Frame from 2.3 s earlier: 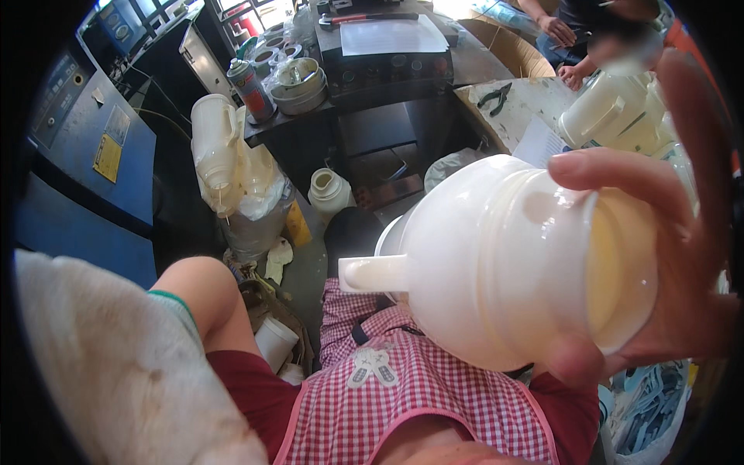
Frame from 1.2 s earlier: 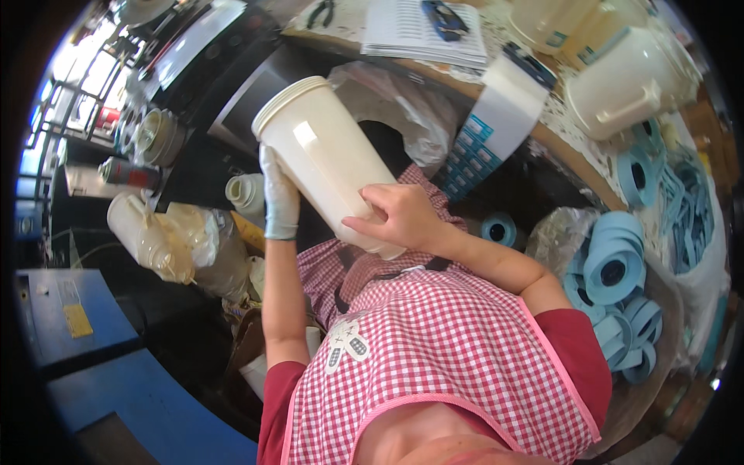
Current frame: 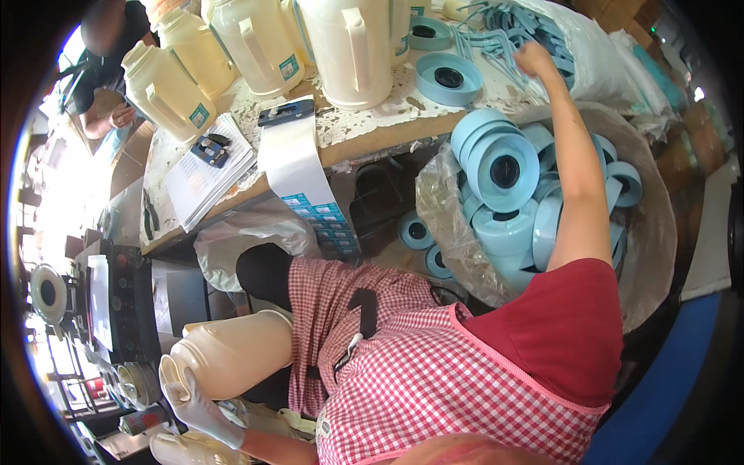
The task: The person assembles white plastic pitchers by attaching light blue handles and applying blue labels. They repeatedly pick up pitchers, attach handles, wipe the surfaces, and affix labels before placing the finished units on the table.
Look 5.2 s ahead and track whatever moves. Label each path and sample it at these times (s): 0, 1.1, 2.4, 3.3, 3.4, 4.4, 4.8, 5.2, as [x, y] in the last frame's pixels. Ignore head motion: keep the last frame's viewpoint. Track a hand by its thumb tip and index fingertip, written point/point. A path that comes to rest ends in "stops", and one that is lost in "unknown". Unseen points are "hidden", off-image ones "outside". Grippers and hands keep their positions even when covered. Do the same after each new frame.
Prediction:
white plastic pitcher: [230, 355] [252, 371] [275, 347] [223, 368] [207, 350] [239, 357] [240, 358] [251, 356]
light blue carry handle: [511, 56] [554, 10] [215, 321] [194, 436] [180, 366] [229, 313] [224, 315] hidden
blue barcode label: hidden hidden hidden hidden hidden hidden [319, 163] [305, 317]
left hand: [183, 370]/[163, 362] [256, 377]/[229, 379] [215, 395]/[216, 370] [190, 426]/[185, 413] [200, 417]/[205, 379] [181, 368]/[212, 375] [178, 370]/[206, 369] [197, 346]/[193, 330]
right hand: [508, 55]/[512, 62] outside [215, 293]/[220, 309] [186, 308]/[194, 314] [171, 268]/[178, 287] [304, 175]/[292, 164] [301, 166]/[301, 160] [307, 308]/[295, 300]

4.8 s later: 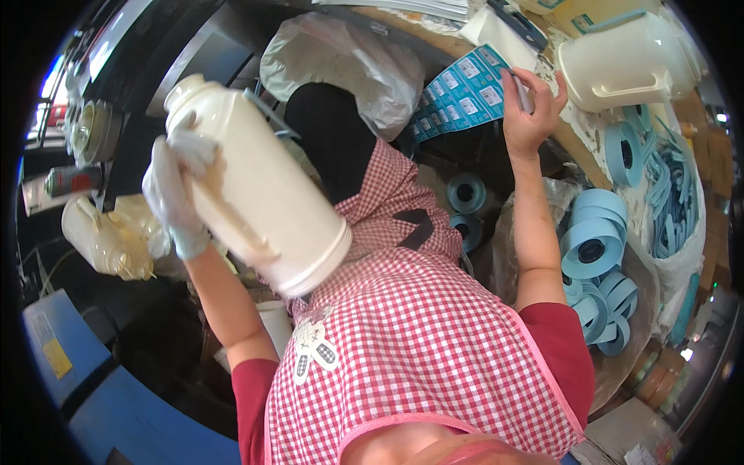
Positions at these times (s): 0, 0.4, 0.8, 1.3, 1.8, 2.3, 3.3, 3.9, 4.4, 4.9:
white plastic pitcher: [258, 186] [265, 187] [262, 191] [263, 189] [273, 170] [269, 179] [284, 182] [273, 179] [282, 181] [274, 182]
light blue carry handle: [272, 116] hidden hidden hidden [226, 214] [301, 229] [302, 211] [299, 216] [308, 217] [308, 228]
blue barcode label: [520, 93] [376, 200] [315, 194] [318, 194] hidden hidden hidden hidden hidden hidden
strip of blue labels: [467, 91] [456, 106] stops
clear logo sticker: hidden hidden hidden hidden hidden hidden hidden [253, 143] [267, 150] [259, 176]
left hand: [158, 147]/[196, 167] [202, 126]/[212, 104] [207, 135]/[204, 107] [207, 133]/[210, 106] [116, 167]/[94, 127] [220, 74]/[209, 92] [380, 25]/outside [195, 164]/[214, 157] [238, 168]/[232, 177] [184, 158]/[182, 148]
right hand: [500, 73]/[511, 72] [388, 195]/[389, 178] [316, 190]/[317, 170] [326, 183]/[326, 162] [324, 117]/[317, 146] outside outside [256, 126]/[269, 120] [260, 150]/[279, 139] outside

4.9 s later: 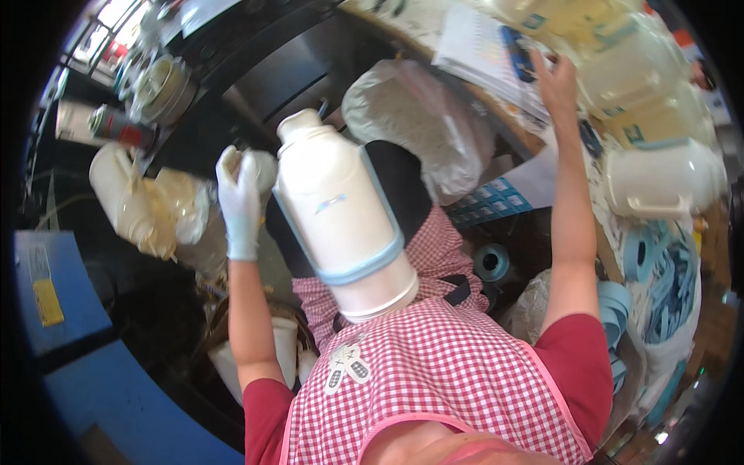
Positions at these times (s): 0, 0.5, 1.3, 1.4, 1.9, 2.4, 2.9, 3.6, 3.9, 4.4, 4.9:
white plastic pitcher: [343, 215] [390, 222] [648, 53] [654, 59] hidden hidden hidden hidden hidden hidden hidden
white plastic pitcher: hidden hidden [273, 352] [274, 352] [213, 305] [395, 263] [404, 327] [289, 229] [201, 251] [245, 233] [276, 220]
light blue carry handle: [363, 267] [387, 301] hidden hidden hidden hidden hidden hidden hidden hidden hidden
thin white plastic sprue: hidden hidden [268, 407] [268, 405] [303, 364] [478, 147] [383, 108] outside hidden hidden hidden
left hand: [261, 156]/[260, 145] [466, 319]/[567, 18] [262, 331]/[252, 334] [265, 323]/[257, 321] [215, 335]/[208, 336] [322, 240]/[330, 223] [307, 112]/[374, 83] [226, 233]/[226, 135] [144, 287]/[115, 228] [248, 233]/[198, 201] [303, 226]/[254, 188]
right hand: [526, 57]/[542, 63] [503, 196]/[483, 167] [645, 42]/[673, 71] [643, 54]/[668, 81] [413, 113]/[398, 115] [490, 329]/[363, 105] [366, 154]/[373, 115] outside outside/[391, 6] [416, 131]/[423, 130] [407, 133]/[407, 130]

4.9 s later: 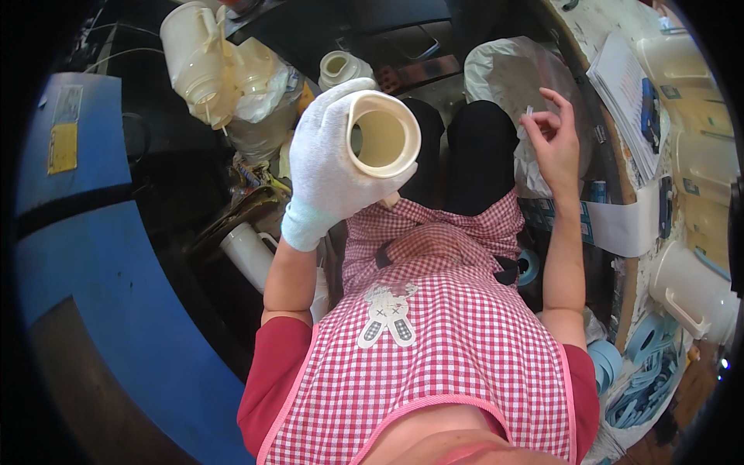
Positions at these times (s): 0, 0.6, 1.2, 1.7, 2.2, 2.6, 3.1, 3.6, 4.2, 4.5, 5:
white plastic pitcher: [378, 139] [386, 161] [397, 158] [413, 137] [436, 175] [451, 174] stops
strip of blue labels: [587, 223] [587, 223] [587, 223] [587, 223] [587, 223] [599, 231] [598, 231] [606, 233] [614, 235] [626, 226] [627, 230]
dark blue stapler: [665, 207] [665, 207] [665, 207] [665, 207] [665, 207] [662, 185] [672, 252] [672, 252] [672, 252] [674, 227] [671, 198]
small white sealing ring: [529, 114] [408, 170] [418, 152] [427, 138] hidden hidden hidden hidden hidden hidden hidden
white backing paper piece: hidden hidden hidden hidden hidden [641, 231] [631, 233] [628, 416] hidden hidden hidden
left hand: [406, 158]/[376, 96] [422, 195]/[409, 132] [436, 192]/[432, 121] [439, 164]/[423, 79] [395, 34]/[373, 36] [627, 214]/[639, 208] [645, 215]/[649, 211] unknown
right hand: [528, 115]/[528, 112] [436, 195]/[403, 167] [436, 186]/[421, 178] [469, 213]/[454, 183] [642, 246]/[647, 246] [662, 192]/[672, 192] [647, 245]/[649, 231] unknown

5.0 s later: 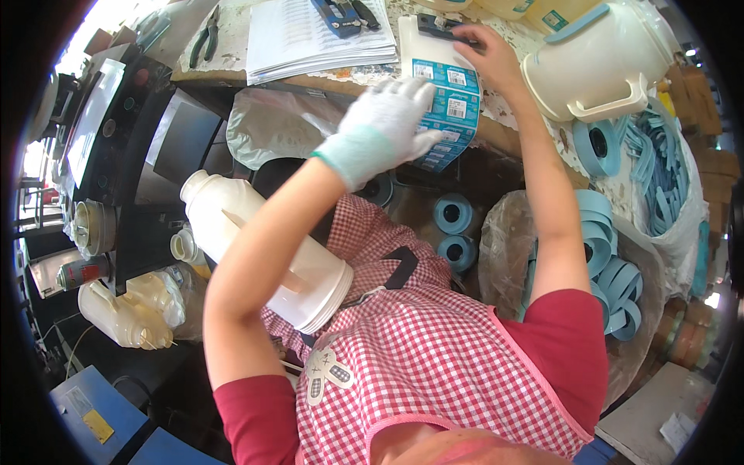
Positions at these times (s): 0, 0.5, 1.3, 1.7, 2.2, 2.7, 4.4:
white plastic pitcher: [267, 250] [267, 250] [267, 250] [267, 250] [275, 267] [275, 273] [253, 258]
blue barcode label: [462, 78] [462, 78] [463, 71] [463, 123] [280, 325] [282, 325] hidden
strip of blue labels: [444, 107] [446, 107] [447, 105] [439, 122] stops
left hand: [434, 132]/[428, 85] [425, 114]/[425, 69] [432, 116]/[437, 75] [377, 110]/[371, 79] [190, 234]/[196, 219] [183, 247]/[197, 237] [135, 249]/[138, 214]
right hand: [455, 45]/[457, 29] [478, 68]/[476, 62] [475, 65]/[473, 60] [475, 94]/[479, 87] [314, 284]/[309, 262] [308, 295]/[305, 273] [263, 219]/[261, 247]

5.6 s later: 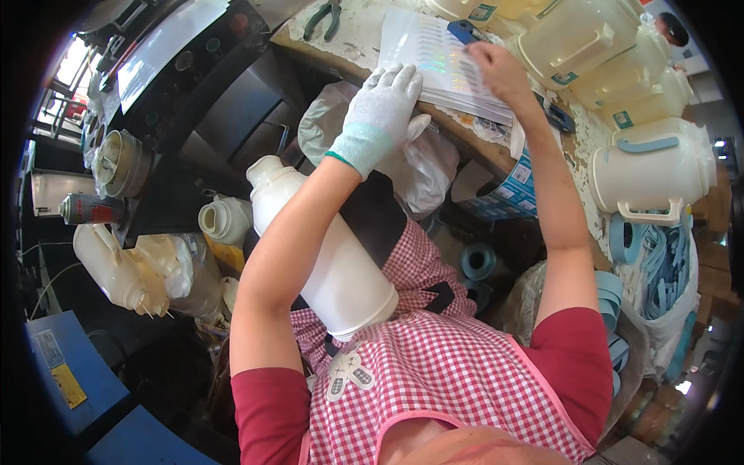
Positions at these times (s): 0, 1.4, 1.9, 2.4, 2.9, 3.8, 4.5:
white plastic pitcher: [325, 250] [325, 250] [325, 253] [328, 251] [312, 260] [309, 237] [246, 169]
clear logo sticker: hidden [346, 184] [300, 244] [302, 238] [292, 233] [279, 225] hidden
left hand: [425, 114]/[416, 73] [235, 161]/[238, 152] [286, 252]/[284, 254] [290, 247]/[278, 252] [302, 235]/[264, 192] [282, 138]/[260, 151] [204, 320]/[202, 279]
right hand: [467, 51]/[474, 43] [364, 175]/[380, 172] [306, 243]/[325, 227] [310, 234]/[328, 210] [328, 323]/[329, 300] [452, 93]/[464, 87] [331, 39]/[315, 51]

